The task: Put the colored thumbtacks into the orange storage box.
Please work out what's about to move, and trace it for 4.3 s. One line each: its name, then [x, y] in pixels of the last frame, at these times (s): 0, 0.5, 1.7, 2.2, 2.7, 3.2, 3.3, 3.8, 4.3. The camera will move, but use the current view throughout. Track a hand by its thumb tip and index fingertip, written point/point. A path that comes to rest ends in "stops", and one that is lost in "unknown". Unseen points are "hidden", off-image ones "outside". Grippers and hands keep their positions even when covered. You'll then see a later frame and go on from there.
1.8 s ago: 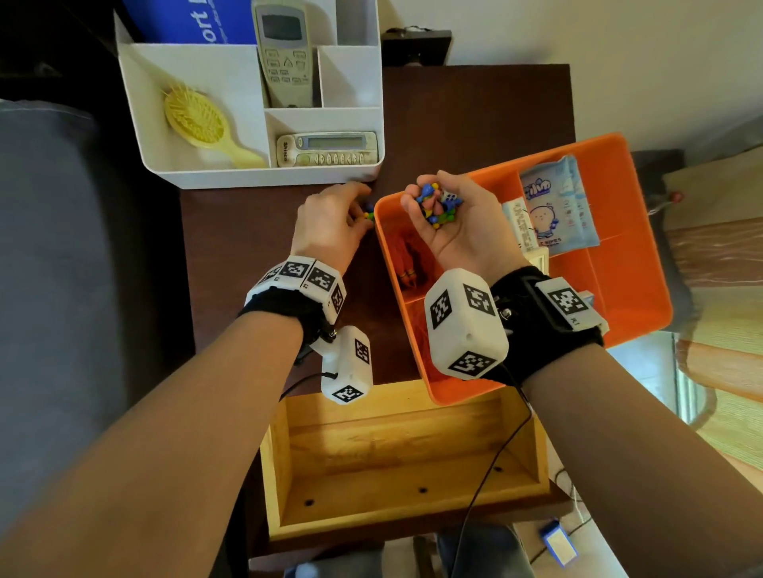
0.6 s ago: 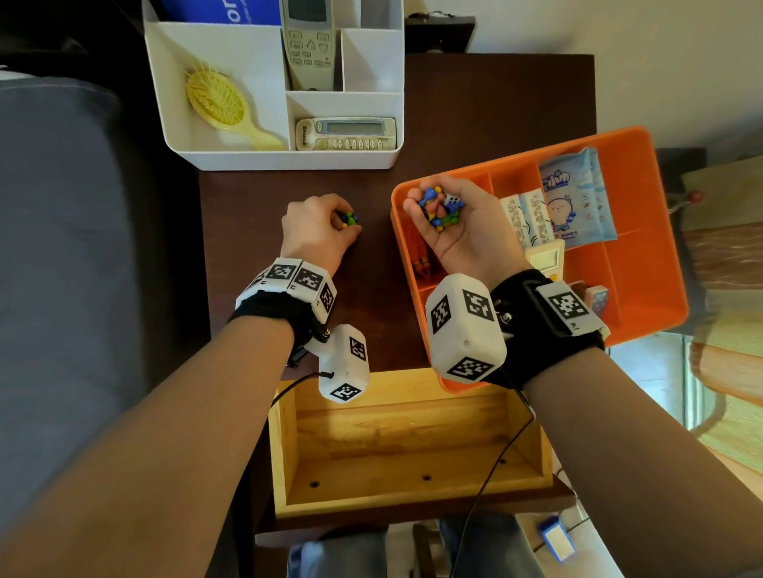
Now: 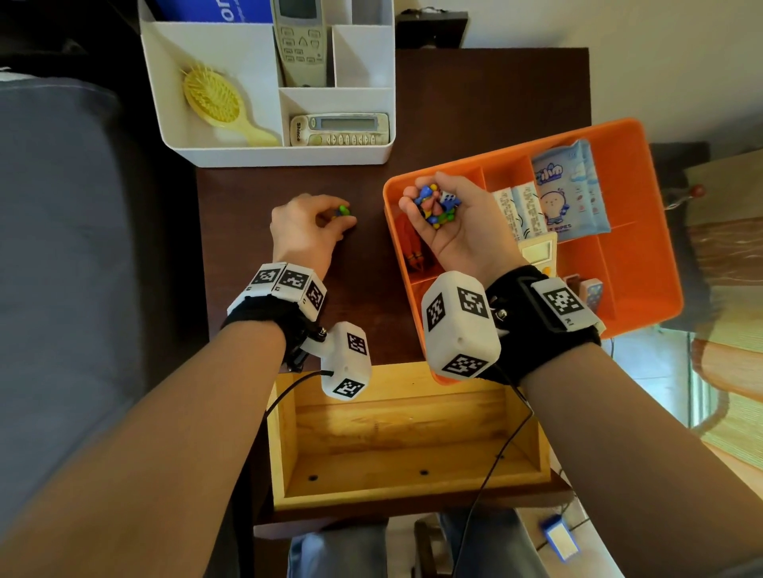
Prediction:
bunch of colored thumbtacks: [436, 205] [422, 219] [435, 230] [446, 216] [455, 234] [593, 291] [650, 302] outside outside
green and yellow thumbtacks: [342, 211] [376, 173] hidden hidden hidden hidden hidden hidden hidden
blue thumbtack: hidden hidden [339, 219] [338, 225] [359, 171] hidden hidden hidden hidden
left hand: [355, 215]/[349, 202] [390, 181]/[384, 162] [337, 222]/[339, 202] [340, 225]/[337, 220] [357, 174]/[358, 173] [477, 215]/[470, 204] [501, 214]/[494, 198] [551, 234]/[549, 225] [545, 245]/[542, 222]
right hand: [432, 175]/[418, 181] [418, 184]/[395, 190] [429, 188]/[413, 191] [433, 176]/[419, 186] [432, 179]/[411, 186] [484, 195]/[457, 197] [505, 200]/[486, 202] [656, 232]/[650, 233] [639, 261]/[626, 256]

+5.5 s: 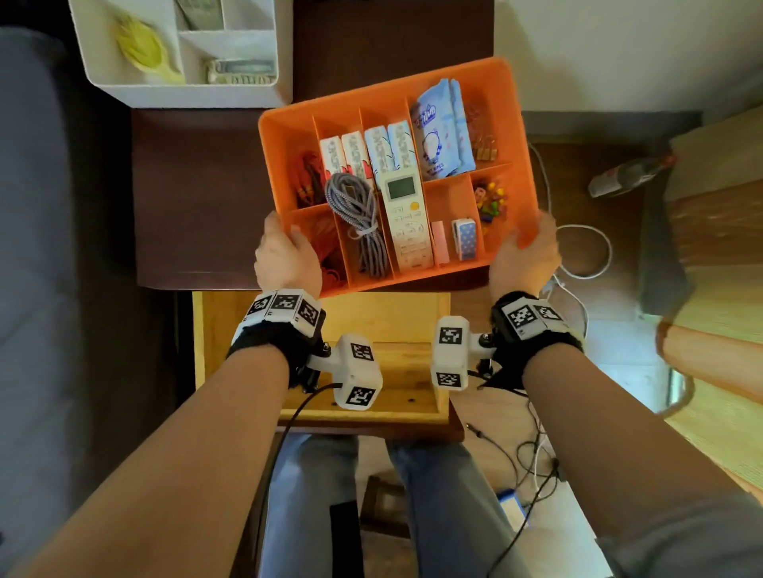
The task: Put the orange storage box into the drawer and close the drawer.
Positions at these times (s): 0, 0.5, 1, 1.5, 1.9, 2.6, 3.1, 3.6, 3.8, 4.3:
orange storage box: [399, 179] [380, 209] [347, 308] [349, 380] [350, 396] [341, 350] [342, 331] [341, 331] [344, 330] [353, 330]
left hand: [287, 226]/[279, 213] [272, 266]/[265, 265] [228, 340]/[230, 333] [238, 413]/[237, 405] [245, 424]/[246, 419] [244, 369]/[247, 368] [253, 344]/[254, 340] [259, 357]/[259, 344] [263, 363]/[261, 346] [274, 365]/[267, 346]
right hand: [516, 228]/[537, 203] [499, 277]/[505, 253] [458, 394]/[454, 364] [454, 460]/[455, 438] [451, 469]/[442, 439] [438, 404]/[424, 388] [428, 377]/[419, 375] [436, 361]/[454, 360] [438, 357]/[448, 356] [439, 356]/[450, 354]

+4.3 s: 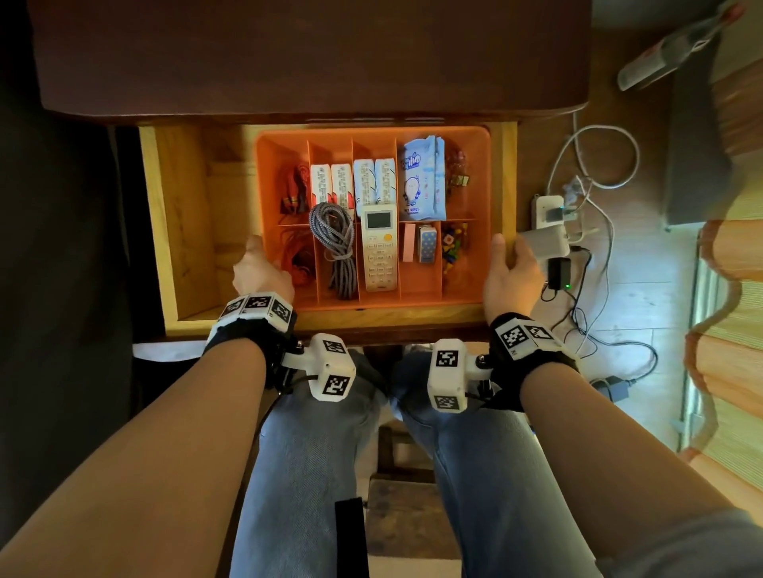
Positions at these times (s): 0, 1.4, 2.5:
orange storage box: [376, 217] [376, 164] hidden
wooden drawer: [333, 229] [334, 188] [355, 137]
left hand: [271, 267]/[259, 244] [304, 272]/[287, 243] [291, 145]/[269, 165]
right hand: [501, 230]/[506, 237] [470, 271]/[480, 242] [420, 147]/[437, 157]

